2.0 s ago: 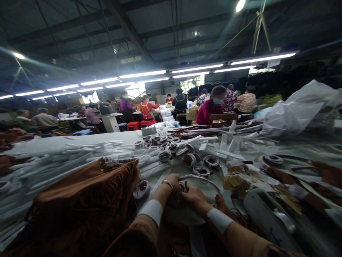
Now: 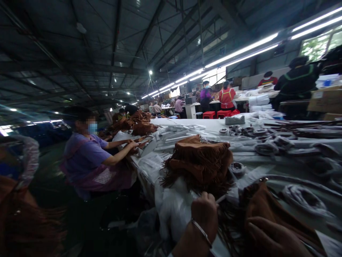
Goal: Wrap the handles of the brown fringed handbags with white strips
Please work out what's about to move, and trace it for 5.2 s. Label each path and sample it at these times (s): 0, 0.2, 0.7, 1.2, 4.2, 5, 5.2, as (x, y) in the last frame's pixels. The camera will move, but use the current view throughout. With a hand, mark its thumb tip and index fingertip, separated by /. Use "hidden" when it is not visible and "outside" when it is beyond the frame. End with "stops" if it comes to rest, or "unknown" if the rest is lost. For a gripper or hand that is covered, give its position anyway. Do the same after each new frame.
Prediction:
brown fringed handbag: (281, 225) (281, 225) (281, 225) (281, 225) (322, 238) (310, 231) (305, 232)
white wrapping strip: (220, 199) (240, 217) (258, 225) (271, 230) (318, 188) (316, 175) (329, 182)
left hand: (216, 207)/(214, 204) (233, 229)/(237, 235) (263, 225)/(272, 237) unknown

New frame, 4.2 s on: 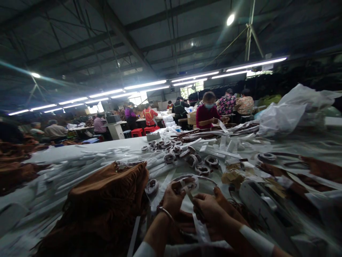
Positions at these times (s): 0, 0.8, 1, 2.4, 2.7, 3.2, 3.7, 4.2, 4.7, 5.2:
brown fringed handbag: (197, 228) (194, 220) (194, 217) (188, 216) (188, 216) (191, 216) (192, 215) (194, 217) stops
white wrapping strip: (187, 188) (188, 175) (195, 175) (190, 172) (190, 172) (189, 172) (184, 173) (186, 176) stops
left hand: (187, 191)/(186, 183) (178, 179)/(181, 175) (186, 178)/(185, 175) (186, 172)/(182, 176) (186, 173)/(183, 177) (186, 173)/(182, 179) (184, 180)/(185, 182) (187, 181)/(188, 183) (188, 181)/(187, 184) (188, 180)/(188, 181)
right hand: (190, 198)/(193, 201) (197, 187)/(198, 191) unknown

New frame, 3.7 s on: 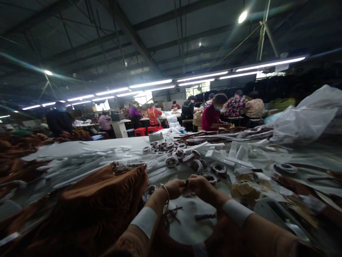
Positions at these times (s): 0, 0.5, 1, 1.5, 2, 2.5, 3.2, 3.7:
brown fringed handbag: (198, 249) (200, 251) (201, 253) (203, 254) outside outside outside outside
white wrapping strip: (187, 183) (190, 186) (189, 187) (190, 187) (196, 185) (198, 186) (195, 188) (192, 189)
left hand: (188, 192)/(188, 193) (191, 193)/(191, 195) (192, 193)/(190, 196) (192, 192)/(192, 192) (193, 190)/(193, 189) (197, 194)/(194, 191) (191, 195)/(190, 192) (189, 195)/(190, 193)
right hand: (192, 187)/(189, 191) (192, 187)/(190, 186) (192, 190)/(192, 190) (194, 194)/(190, 194) (277, 197)/(269, 189) outside (242, 246)/(243, 255) (189, 194)/(191, 202)

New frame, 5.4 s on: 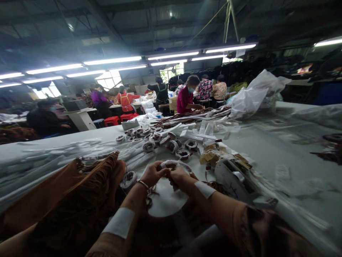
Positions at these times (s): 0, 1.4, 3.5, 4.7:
brown fringed handbag: (179, 230) (182, 226) (197, 199) (121, 200)
brown hang tag with string: hidden hidden (235, 143) (149, 140)
left hand: (168, 170)/(166, 168) (198, 199)/(198, 200) (195, 164)/(194, 167) (155, 158)/(160, 159)
right hand: (165, 173)/(167, 176) (187, 183)/(185, 183) (233, 132)/(232, 131) (146, 145)/(136, 151)

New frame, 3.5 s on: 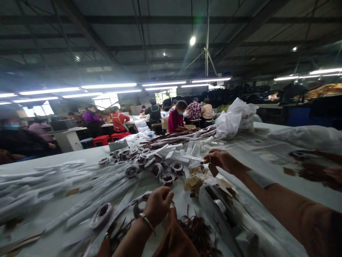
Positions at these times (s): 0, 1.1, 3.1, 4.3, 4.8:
brown fringed handbag: (171, 243) (37, 238) (168, 238) (169, 225) (170, 229)
brown hang tag with string: (213, 169) (117, 171) (179, 203) (175, 198) (175, 199)
left hand: (172, 194)/(172, 198) (121, 192)/(127, 192) (176, 202)/(175, 205) (175, 198)/(175, 201) (169, 201)/(172, 202)
right hand: (210, 157)/(209, 156) (110, 179)/(101, 184) (176, 197)/(174, 203) (174, 194)/(175, 201) (175, 191)/(174, 197)

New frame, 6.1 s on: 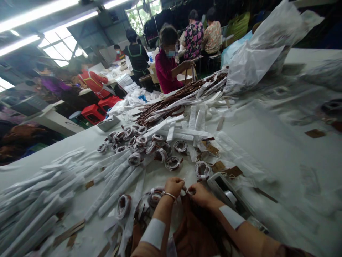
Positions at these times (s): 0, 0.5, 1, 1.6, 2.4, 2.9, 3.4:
brown hang tag with string: (188, 191) (189, 186) (186, 185) (186, 185) (187, 187) (188, 185) (184, 183)
left hand: (183, 183)/(186, 187) (183, 179)/(184, 180) (184, 183)/(186, 183) (184, 182)/(185, 181) (186, 185)/(190, 189) (190, 189)/(190, 184) (183, 179)/(182, 181)
right hand: (189, 196)/(188, 192) (191, 183)/(187, 182) (186, 180)/(184, 183) (186, 178)/(184, 181) (189, 179)/(187, 183) (190, 183)/(184, 170) (192, 188)/(187, 185)

